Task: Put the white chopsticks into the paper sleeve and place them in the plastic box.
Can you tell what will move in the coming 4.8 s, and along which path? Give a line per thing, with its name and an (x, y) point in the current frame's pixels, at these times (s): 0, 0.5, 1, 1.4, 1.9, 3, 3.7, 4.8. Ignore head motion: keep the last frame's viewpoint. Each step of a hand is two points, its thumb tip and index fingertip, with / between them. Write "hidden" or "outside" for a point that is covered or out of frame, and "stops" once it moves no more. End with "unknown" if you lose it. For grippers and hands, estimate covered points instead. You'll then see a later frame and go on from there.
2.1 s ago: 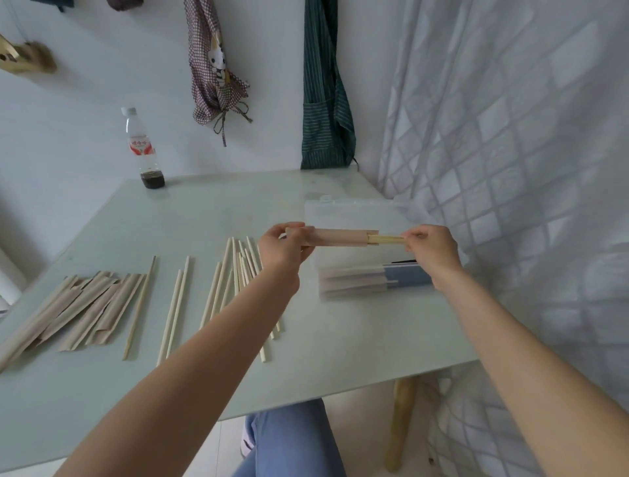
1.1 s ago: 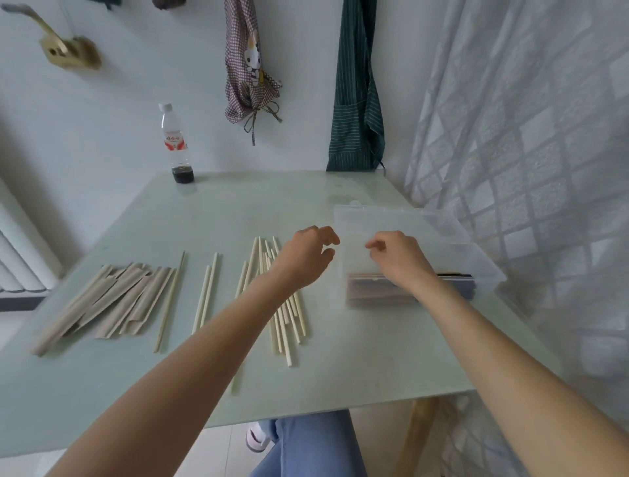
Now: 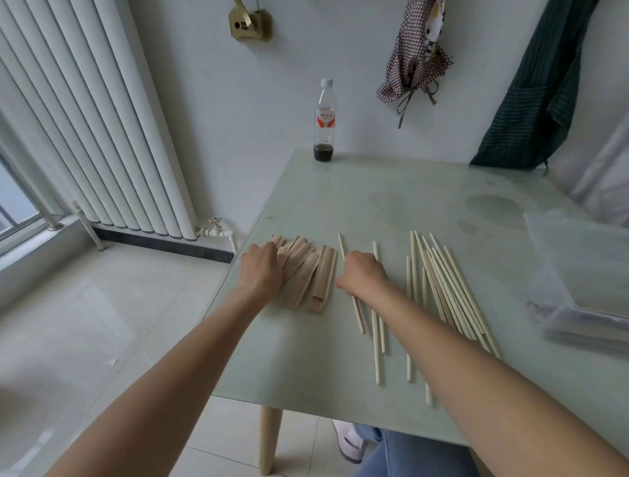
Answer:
brown paper sleeve: (267, 264) (297, 244) (295, 235) (288, 226) (291, 225) (310, 218) (342, 232) (335, 230)
white chopstick: (352, 283) (366, 243) (373, 256) (360, 254) (348, 248) (353, 243) (385, 252) (375, 242)
left hand: (274, 255)/(271, 254) (303, 230)/(302, 232) (291, 217)/(302, 212) (276, 211)/(289, 206) (282, 209)/(293, 203) (341, 236)/(348, 236) (375, 244)/(383, 249) (370, 238)/(376, 244)
right hand: (348, 279)/(352, 271) (361, 240)/(354, 250) (365, 247)/(367, 269) (373, 253)/(379, 276) (374, 250)/(379, 275) (363, 241)/(363, 257) (402, 252)/(404, 267) (468, 271)/(470, 281)

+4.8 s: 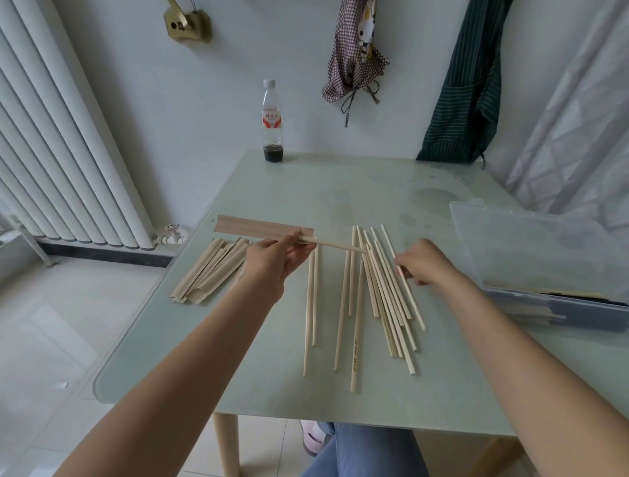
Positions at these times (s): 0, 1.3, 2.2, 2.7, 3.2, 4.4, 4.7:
brown paper sleeve: (263, 229) (268, 226) (284, 224) (367, 224) (478, 227) (545, 291) (545, 291)
white chopstick: (303, 239) (312, 232) (342, 230) (417, 236) (514, 244) hidden hidden
white chopstick: (403, 275) (376, 227) (353, 224) (422, 230) (518, 238) hidden hidden
left hand: (299, 235)/(305, 240) (299, 230)/(309, 234) (316, 228)/(327, 232) (398, 232)/(409, 239) (510, 239)/(524, 247) (475, 241)/(480, 240) (342, 268)/(342, 261)
right hand: (399, 261)/(400, 270) (369, 225)/(363, 222) (418, 220)/(413, 222) (487, 227)/(468, 234) (549, 257)/(543, 232) (522, 248)/(510, 254) (400, 257)/(392, 252)

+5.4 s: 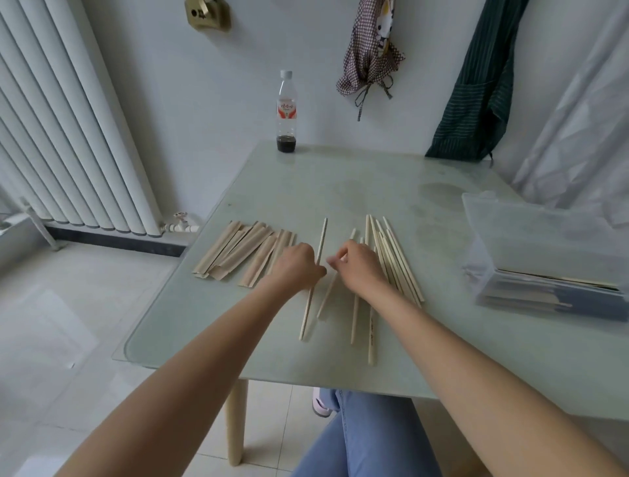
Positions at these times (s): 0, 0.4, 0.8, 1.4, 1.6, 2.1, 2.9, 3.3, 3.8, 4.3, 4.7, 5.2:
brown paper sleeve: (278, 256) (274, 255) (287, 244) (281, 212) (290, 199) (276, 195) (292, 206) (292, 209) (286, 216) (279, 219) stops
white chopstick: (313, 279) (335, 232) (380, 220) (406, 220) (406, 218) (385, 227) (352, 219) (339, 219) (330, 223) (323, 224) stops
left hand: (319, 266)/(307, 273) (278, 236)/(278, 246) (288, 251)/(276, 247) (298, 208)/(304, 202) (317, 220)/(323, 206) (306, 206)/(312, 207) (331, 213)/(335, 214) (331, 214)/(336, 216) (325, 217)/(329, 221) (319, 220)/(322, 223) (313, 219)/(314, 220) (315, 220)/(316, 220)
right hand: (328, 254)/(339, 261) (329, 224)/(322, 241) (356, 223)/(356, 227) (380, 219)/(377, 219) (379, 217)/(378, 217) (355, 213)/(355, 222) (362, 217)/(363, 218) (365, 222)/(366, 221) (401, 268)/(409, 270) (401, 269)/(413, 269) (397, 268)/(410, 268) (394, 267)/(410, 266)

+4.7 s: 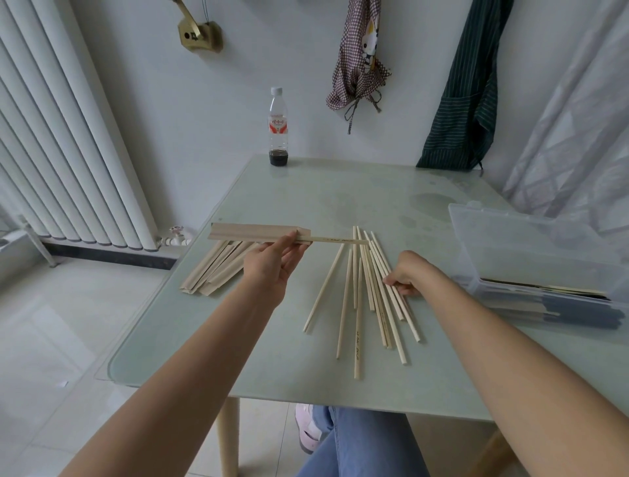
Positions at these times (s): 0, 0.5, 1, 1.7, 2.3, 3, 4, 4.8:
brown paper sleeve: (259, 233) (262, 234) (257, 227) (274, 220) (286, 226) (389, 224) (537, 282) (529, 287)
white chopstick: (302, 239) (305, 239) (301, 238) (318, 236) (339, 237) (429, 238) hidden hidden
white chopstick: (390, 285) (391, 282) (375, 232) (344, 236) (343, 232) (431, 234) hidden hidden
left hand: (298, 233)/(299, 234) (299, 235)/(302, 235) (293, 233)/(295, 235) (308, 230)/(313, 232) (326, 232)/(324, 228) (424, 235)/(424, 235) (552, 279)/(520, 284) (329, 297)/(309, 288)
right hand: (385, 280)/(398, 281) (382, 280)/(397, 279) (380, 236)/(373, 242) (371, 243)/(367, 241) (400, 234)/(398, 248) (465, 248)/(453, 236) (601, 292)/(578, 289) (353, 274)/(338, 258)

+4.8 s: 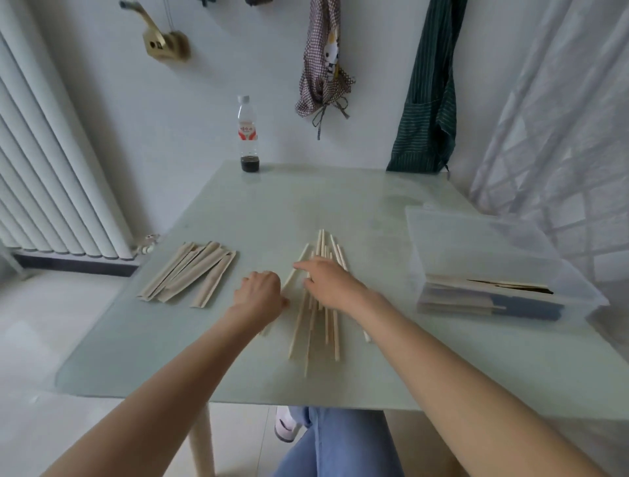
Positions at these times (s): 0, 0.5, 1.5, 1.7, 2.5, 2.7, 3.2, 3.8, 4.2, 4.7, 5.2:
brown paper sleeve: (208, 278) (207, 265) (204, 240) (205, 237) (195, 215) (195, 214) (188, 228) (203, 226) (208, 231) (198, 236) (177, 240)
white chopstick: (286, 285) (257, 252) (289, 222) (300, 219) (297, 215) (303, 218) (290, 226) (264, 232) (253, 232) (239, 236) (218, 236)
white chopstick: (300, 310) (300, 310) (300, 310) (300, 310) (300, 310) (300, 310) (300, 310) (300, 310) (300, 310) (299, 305) (274, 256)
left hand: (285, 299)/(266, 291) (236, 264)/(227, 279) (210, 237)/(227, 239) (210, 230)/(232, 235) (214, 221)/(226, 215) (220, 221)/(230, 218) (213, 222)/(220, 227) (231, 225)/(236, 230) (236, 228)/(243, 232) (225, 231)/(231, 235) (206, 233)/(213, 237)
right hand: (306, 276)/(293, 261) (252, 253)/(247, 264) (277, 226)/(270, 227) (286, 223)/(281, 224) (277, 218)/(271, 217) (280, 216)/(272, 216) (268, 226)/(267, 219) (269, 227)/(270, 226) (284, 227)/(285, 226) (298, 292)/(306, 286) (280, 247)/(278, 254)

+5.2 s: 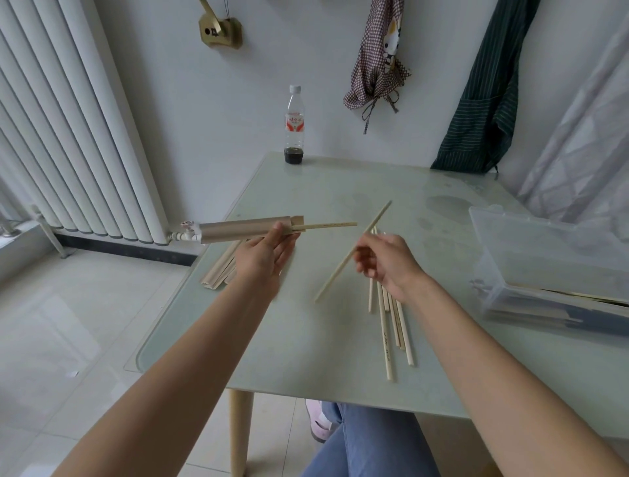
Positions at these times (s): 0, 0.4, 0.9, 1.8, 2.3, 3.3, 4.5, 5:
brown paper sleeve: (252, 229) (258, 228) (270, 227) (286, 221) (346, 217) (578, 286) (541, 288) (541, 288)
white chopstick: (293, 228) (303, 229) (315, 231) (332, 224) (391, 226) (601, 294) hidden hidden
white chopstick: (354, 252) (381, 211) (388, 214) (362, 221) (408, 224) (628, 291) hidden hidden
brown paper sleeve: hidden hidden hidden hidden (274, 270) (274, 270) (277, 268) (291, 263)
white chopstick: (371, 273) (371, 273) (371, 273) (371, 273) (371, 273) (371, 273) (371, 269) (358, 264)
left hand: (282, 224)/(289, 228) (288, 224)/(295, 230) (299, 226)/(308, 229) (317, 220)/(323, 223) (374, 220)/(381, 224) (577, 289)/(542, 287) (281, 274)/(266, 268) (278, 271)/(276, 271)
right hand: (356, 243)/(358, 250) (373, 211)/(372, 214) (375, 215)/(379, 222) (407, 215)/(413, 210) (464, 218)/(441, 231) outside/(597, 283) (371, 276)/(373, 271) (360, 278)/(360, 287)

